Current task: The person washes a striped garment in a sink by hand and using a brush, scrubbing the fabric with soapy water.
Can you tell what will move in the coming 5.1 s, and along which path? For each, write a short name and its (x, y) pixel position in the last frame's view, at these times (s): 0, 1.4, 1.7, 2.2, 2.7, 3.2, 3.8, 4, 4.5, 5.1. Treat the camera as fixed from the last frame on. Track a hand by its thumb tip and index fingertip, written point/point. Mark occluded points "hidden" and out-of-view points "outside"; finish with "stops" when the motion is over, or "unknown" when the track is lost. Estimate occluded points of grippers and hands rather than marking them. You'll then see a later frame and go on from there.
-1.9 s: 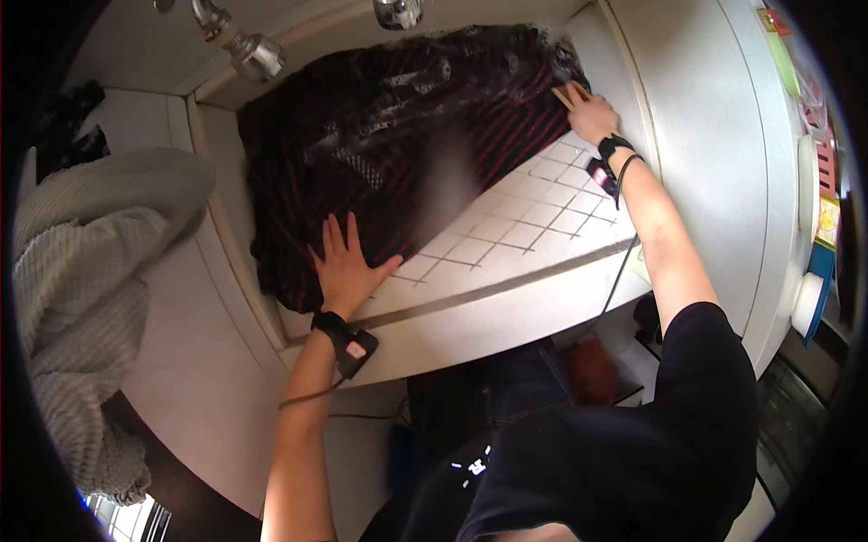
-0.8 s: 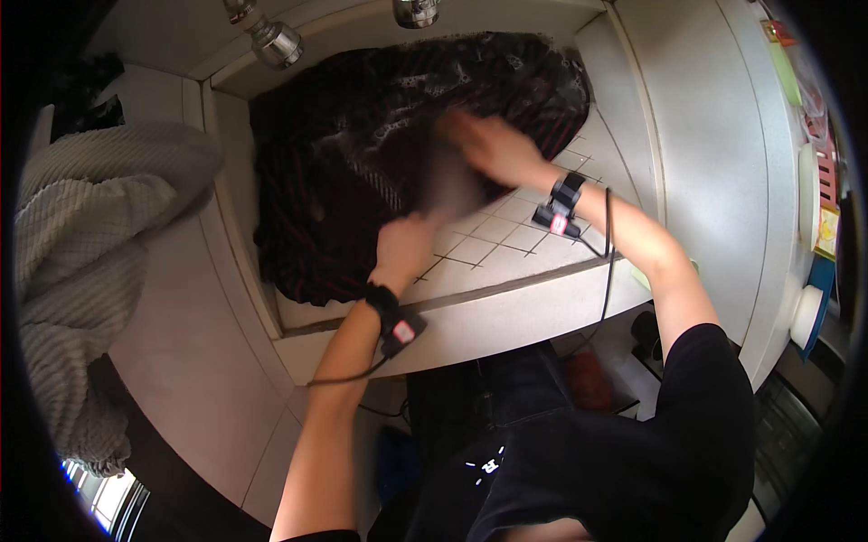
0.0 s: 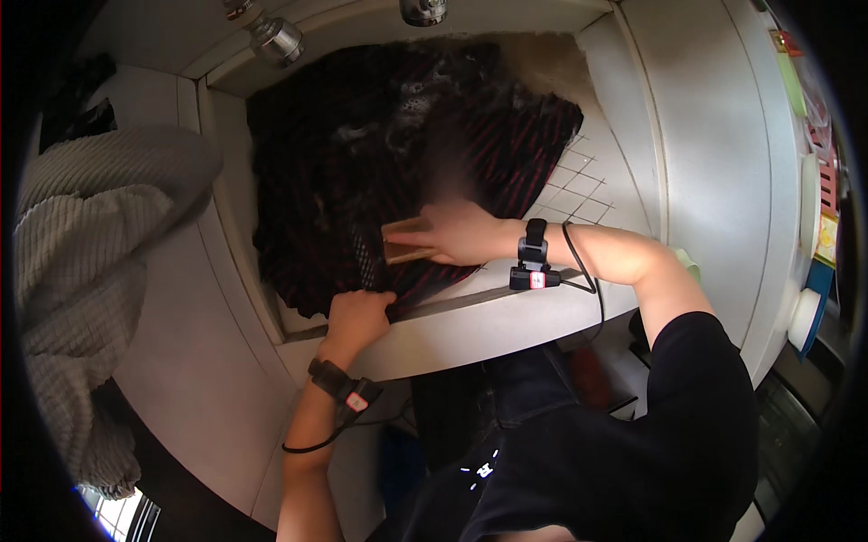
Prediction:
dark red-striped garment: (404, 169) (396, 172) (396, 172) (396, 172) (396, 172) (396, 172) (396, 172) (396, 172) (404, 180) (399, 187)
wooden scrub brush: (410, 240) (383, 182) (513, 81) (435, 114) (456, 96) (442, 78) (491, 89) (523, 85) (492, 104) (595, 64)
right hand: (436, 228)/(403, 210) (406, 181)/(382, 161) (513, 90)/(507, 64) (442, 128)/(423, 112) (454, 123)/(441, 90) (447, 86)/(415, 76) (497, 106)/(474, 84) (523, 99)/(534, 72) (495, 124)/(509, 95) (584, 67)/(578, 60)

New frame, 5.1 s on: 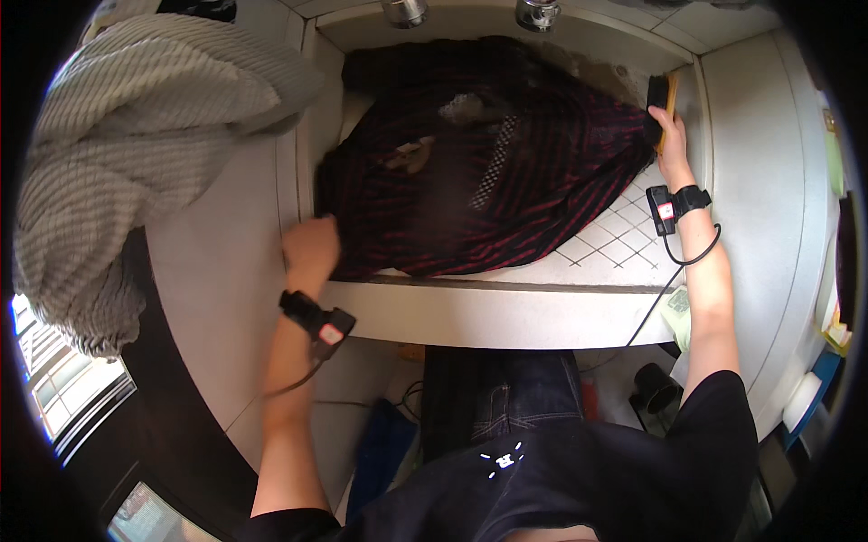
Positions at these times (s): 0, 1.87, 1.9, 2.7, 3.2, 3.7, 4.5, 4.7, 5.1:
dark red-striped garment: (475, 160) (492, 162) (492, 162) (492, 162) (490, 153) (472, 156) (491, 152) (497, 159) (492, 161)
wooden scrub brush: (663, 106) (646, 134) (656, 139) (627, 104) (577, 98) (565, 175) (661, 96) (631, 106) (614, 123)
left hand: (335, 235)/(330, 217) (433, 262)/(417, 209) unknown
right hand: (653, 106)/(650, 100) (628, 150)/(622, 122) (639, 148)/(635, 119) (609, 117)/(626, 113) (567, 124)/(581, 109) (558, 193)/(547, 161) (650, 120)/(666, 99) (634, 126)/(644, 103) (606, 140)/(591, 117)

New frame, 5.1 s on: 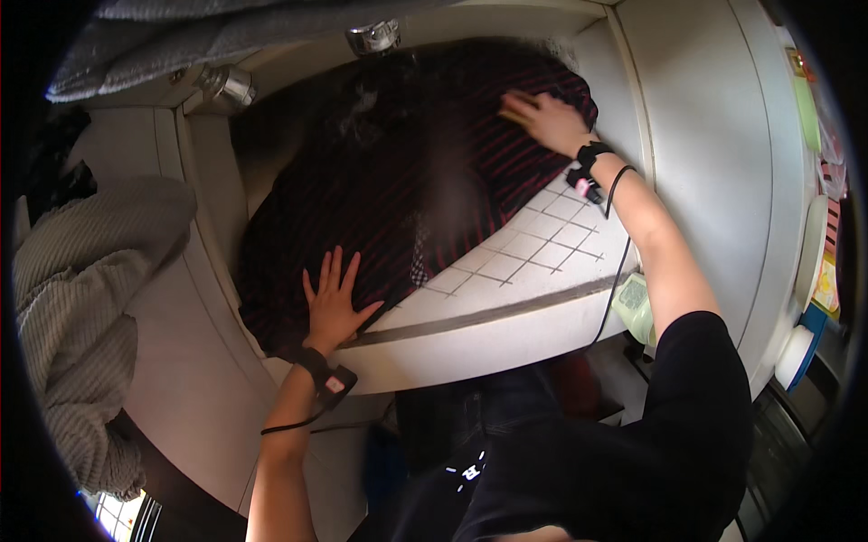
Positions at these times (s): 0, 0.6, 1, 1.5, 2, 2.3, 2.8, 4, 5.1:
dark red-striped garment: (414, 176) (414, 176) (414, 176) (414, 176) (414, 176) (396, 183) (406, 182) (401, 177) (401, 177)
wooden scrub brush: (522, 111) (419, 143) (423, 134) (526, 103) (554, 101) stops
left hand: (377, 303)/(355, 253) (382, 303)/(358, 254) (391, 297)/(365, 248) (392, 297)/(369, 250) (339, 221)/(313, 195) (293, 212)/(295, 207) (405, 288)/(392, 276) (371, 250)/(355, 215) (372, 268)/(339, 220)
right hand: (521, 127)/(497, 107) (434, 157)/(403, 143) (448, 153)/(422, 132) (531, 115)/(519, 86) (443, 86)/(460, 65) (402, 78)/(414, 74) (496, 142)/(498, 109) (657, 277)/(660, 266) (506, 233)/(497, 218)

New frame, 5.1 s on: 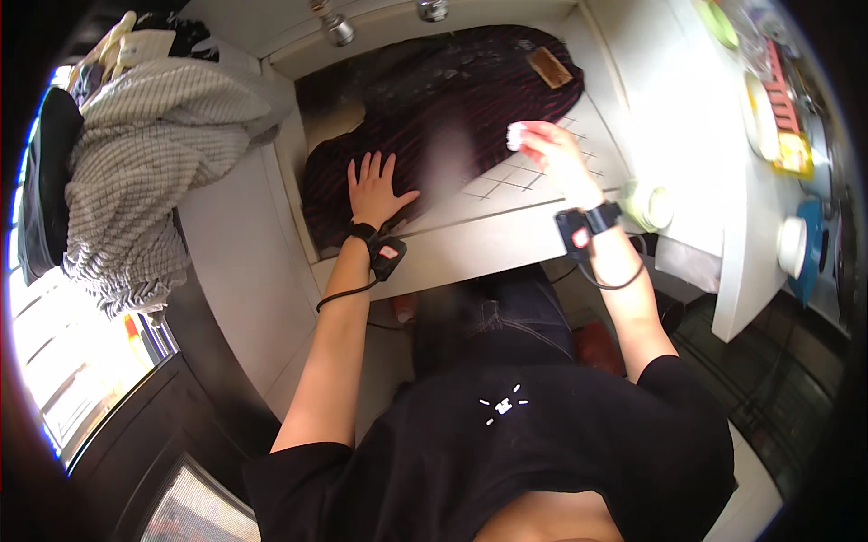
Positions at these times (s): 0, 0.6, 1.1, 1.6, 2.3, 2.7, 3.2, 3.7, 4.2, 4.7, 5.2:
right hand: (522, 133)/(515, 127) (473, 118)/(477, 111) (496, 111)/(508, 85) (482, 114)/(484, 89) (481, 117)/(483, 91) (408, 203)/(389, 175) (496, 94)/(506, 77) (402, 173)/(396, 165) (402, 163)/(397, 154) (467, 117)/(468, 98) (415, 187)/(401, 178)

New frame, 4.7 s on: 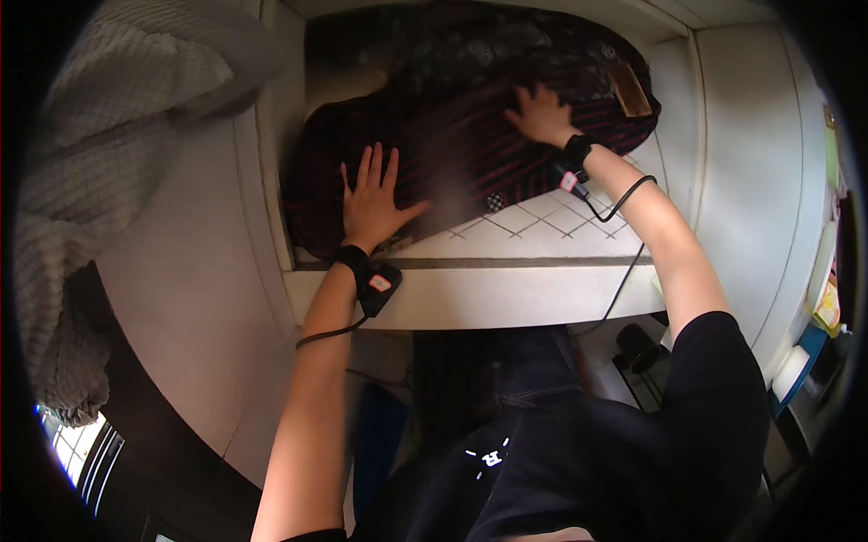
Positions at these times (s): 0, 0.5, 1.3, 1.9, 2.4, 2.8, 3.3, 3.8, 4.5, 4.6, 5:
wooden scrub brush: (628, 89) (628, 89) (628, 89) (625, 83) (571, 57) (541, 100) (437, 131) (436, 156) (434, 150) (488, 107) (466, 93)
right hand: (513, 112)/(519, 89) (433, 191)/(417, 175) (470, 137)/(478, 126) (608, 87)/(623, 67) (556, 83)/(568, 41) (545, 129)/(526, 95) (462, 144)/(435, 115) (462, 158)/(439, 130) (464, 159)/(436, 137) (506, 129)/(483, 104) (481, 119)/(465, 92)

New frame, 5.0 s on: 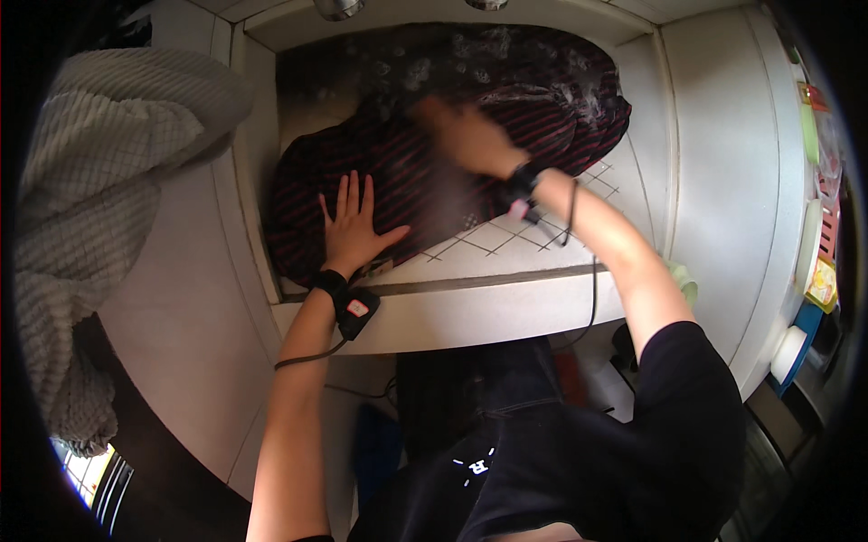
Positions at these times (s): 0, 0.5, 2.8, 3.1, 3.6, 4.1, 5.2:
wooden scrub brush: (434, 115) (554, 91) (455, 104) (470, 80) (512, 82) (493, 84) (469, 147)
left hand: (404, 230)/(365, 176) (406, 230)/(364, 176) (405, 220)/(392, 211) (400, 221)/(395, 213) (397, 224)/(396, 217) (398, 228)/(400, 220) (400, 225)/(403, 218)
right hand: (452, 139)/(434, 113) (545, 103)/(541, 73) (452, 132)/(436, 114) (470, 105)/(453, 82) (511, 95)/(492, 75) (497, 102)/(472, 87) (476, 162)/(448, 148)

